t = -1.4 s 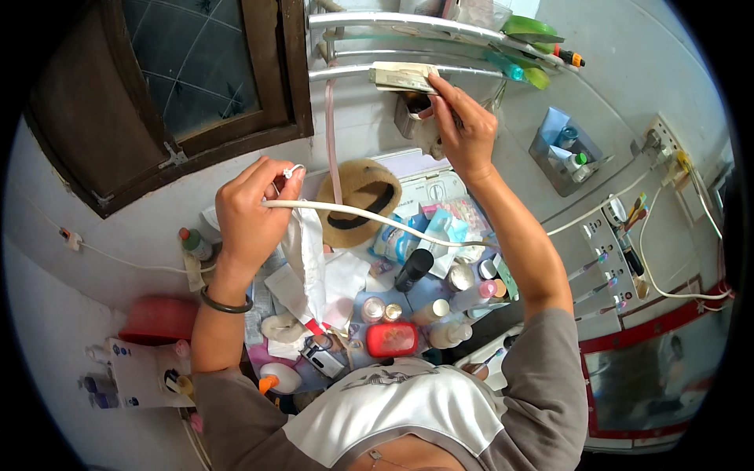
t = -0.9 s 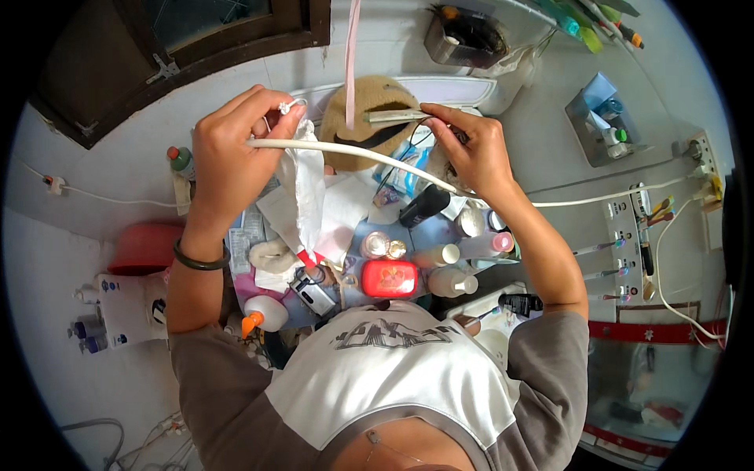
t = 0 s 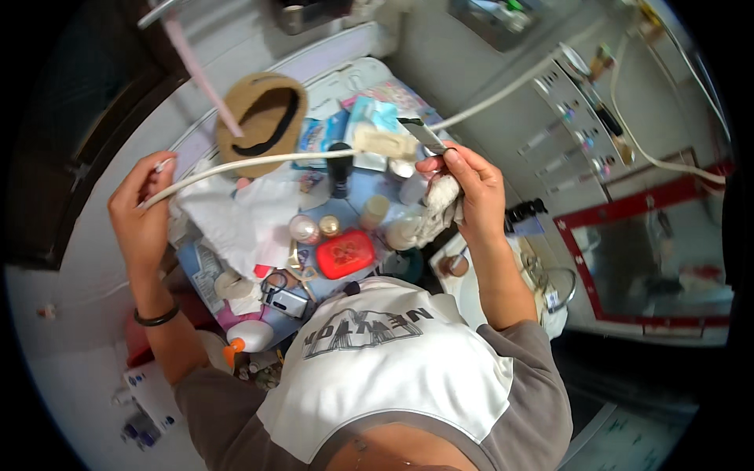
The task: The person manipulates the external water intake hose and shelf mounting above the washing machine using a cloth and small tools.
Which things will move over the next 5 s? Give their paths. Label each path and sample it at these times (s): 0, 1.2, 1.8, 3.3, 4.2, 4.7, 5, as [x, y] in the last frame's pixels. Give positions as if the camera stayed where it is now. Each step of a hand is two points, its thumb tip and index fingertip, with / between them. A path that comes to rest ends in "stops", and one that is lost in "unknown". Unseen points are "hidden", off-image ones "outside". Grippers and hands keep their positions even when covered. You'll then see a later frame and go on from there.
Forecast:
white power cord: [283, 158] [294, 132] [303, 144] [268, 123] [352, 129] [317, 156] [317, 156]
white drawstring bag: [230, 221] [202, 222] [202, 222] [219, 198] [266, 182] [291, 186] [291, 186]
flat pale packet: [424, 137] [406, 285] hidden hidden hidden hidden hidden
gray wiping cloth: [439, 205] [401, 313] [440, 302] [357, 290] [357, 281] [314, 101] [305, 18]
left hand: [171, 163]/[171, 156] [123, 179]/[124, 159] [130, 174]/[128, 160] [168, 128]/[163, 111] [245, 157]/[250, 152] [200, 109]/[196, 104] [204, 45]/[196, 33]
right hand: [447, 151]/[429, 142] [412, 291]/[411, 289] [435, 275]/[430, 273] [335, 270]/[328, 266] [333, 258]/[326, 251] [348, 106]/[313, 74] outside

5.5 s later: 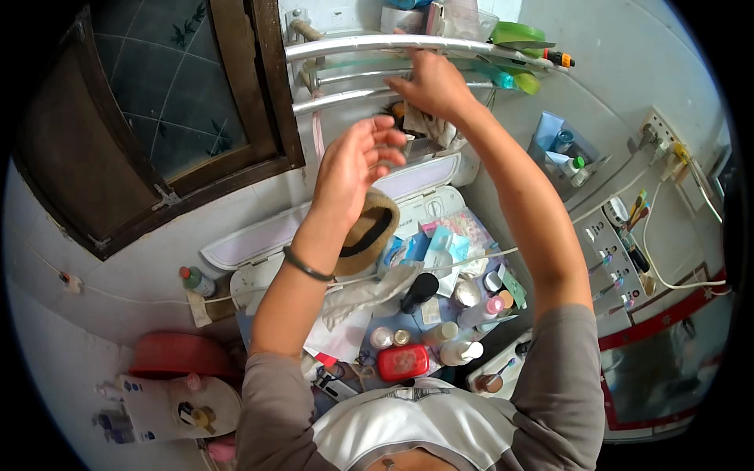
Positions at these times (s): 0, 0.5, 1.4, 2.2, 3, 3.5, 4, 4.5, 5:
gray wiping cloth: [429, 124] [421, 126] [441, 143] [506, 444] [520, 415] [512, 315] [408, 6] [301, 24] [329, 37]
left hand: [369, 125]/[388, 121] [366, 91]/[398, 84] [364, 82]/[397, 77] [453, 386]/[453, 388] [454, 396]/[440, 397] [443, 348]/[449, 332] [324, 87]/[276, 40] [334, 88]/[302, 39] [326, 88]/[300, 41]
right hand: [388, 81]/[401, 47] [399, 81]/[396, 59] [431, 102]/[406, 66] [517, 420]/[513, 413] [523, 416]/[527, 399] [532, 321]/[535, 305] [440, 1]/outside [310, 18]/[292, 25] [338, 27]/[310, 42]

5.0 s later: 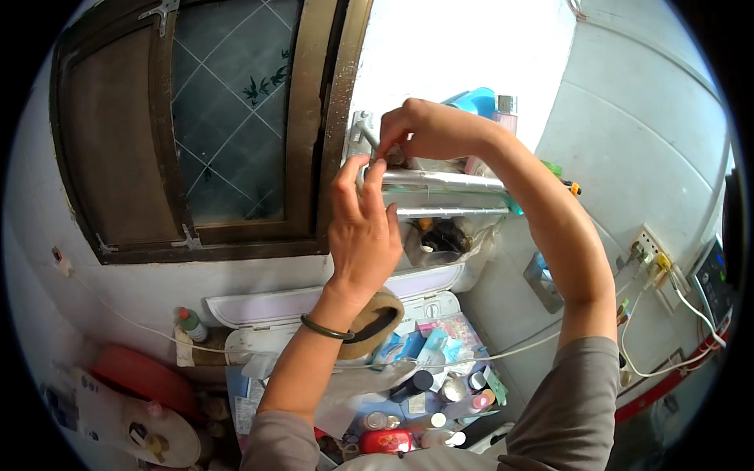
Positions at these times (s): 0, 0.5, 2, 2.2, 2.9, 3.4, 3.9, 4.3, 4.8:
gray wiping cloth: [396, 153] [377, 144] [524, 455] outside outside [485, 322] [414, 119] [370, 129] [396, 153]
left hand: [386, 204]/[381, 160] [377, 225]/[370, 205] [451, 456]/[450, 454] outside/[429, 469] outside [410, 453]/[413, 451] [376, 424]/[380, 423] [354, 406]/[358, 407] [368, 417]/[371, 416]
right hand: [405, 147]/[379, 153] [388, 131]/[360, 138] [528, 456]/[535, 442] outside outside [491, 345]/[499, 322] [427, 119]/[412, 94] [382, 124]/[360, 124] [418, 158]/[392, 149]

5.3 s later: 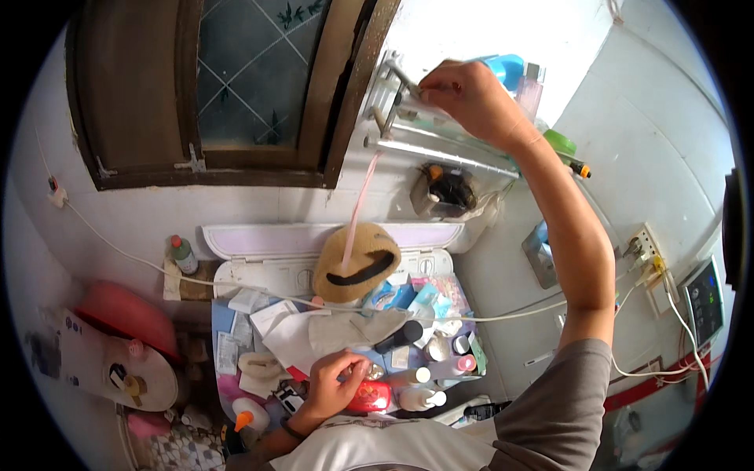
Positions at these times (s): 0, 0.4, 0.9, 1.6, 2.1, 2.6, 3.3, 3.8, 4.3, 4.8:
gray wiping cloth: [426, 97] [471, 119] [485, 123] outside outside [398, 57] [448, 43] [417, 65] [403, 56] [382, 53]
left hand: [363, 361]/[366, 359] [365, 363]/[366, 362] [367, 365]/[368, 363] [353, 340]/[351, 342] [349, 329]/[347, 331] [343, 317]/[344, 320] [338, 319]/[340, 324] [344, 319]/[346, 321] stops
right hand: [427, 91]/[423, 85] [477, 132]/[478, 112] [495, 133]/[494, 125] outside outside [412, 60]/[397, 54] [456, 44]/[453, 43] [426, 69]/[427, 70] [410, 53]/[408, 51] [402, 41]/[385, 41]

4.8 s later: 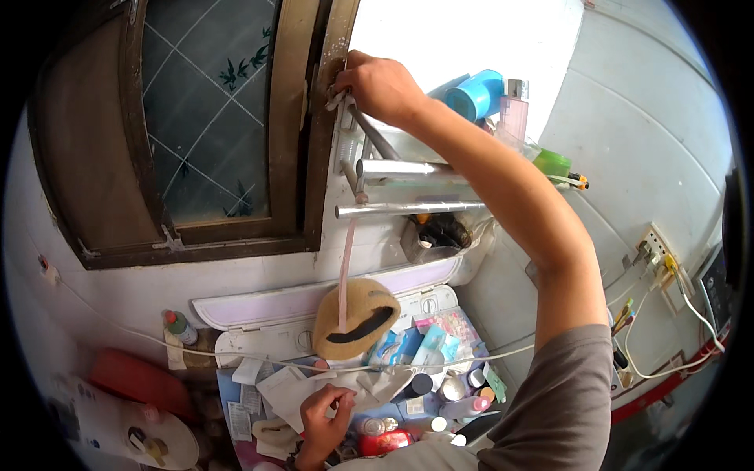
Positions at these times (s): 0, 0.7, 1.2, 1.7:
gray wiping cloth: [338, 99] [500, 259] outside outside
left hand: [347, 392]/[350, 393] [398, 425]/[401, 423] outside outside
right hand: [358, 81]/[340, 84] [509, 268]/[507, 238] outside outside

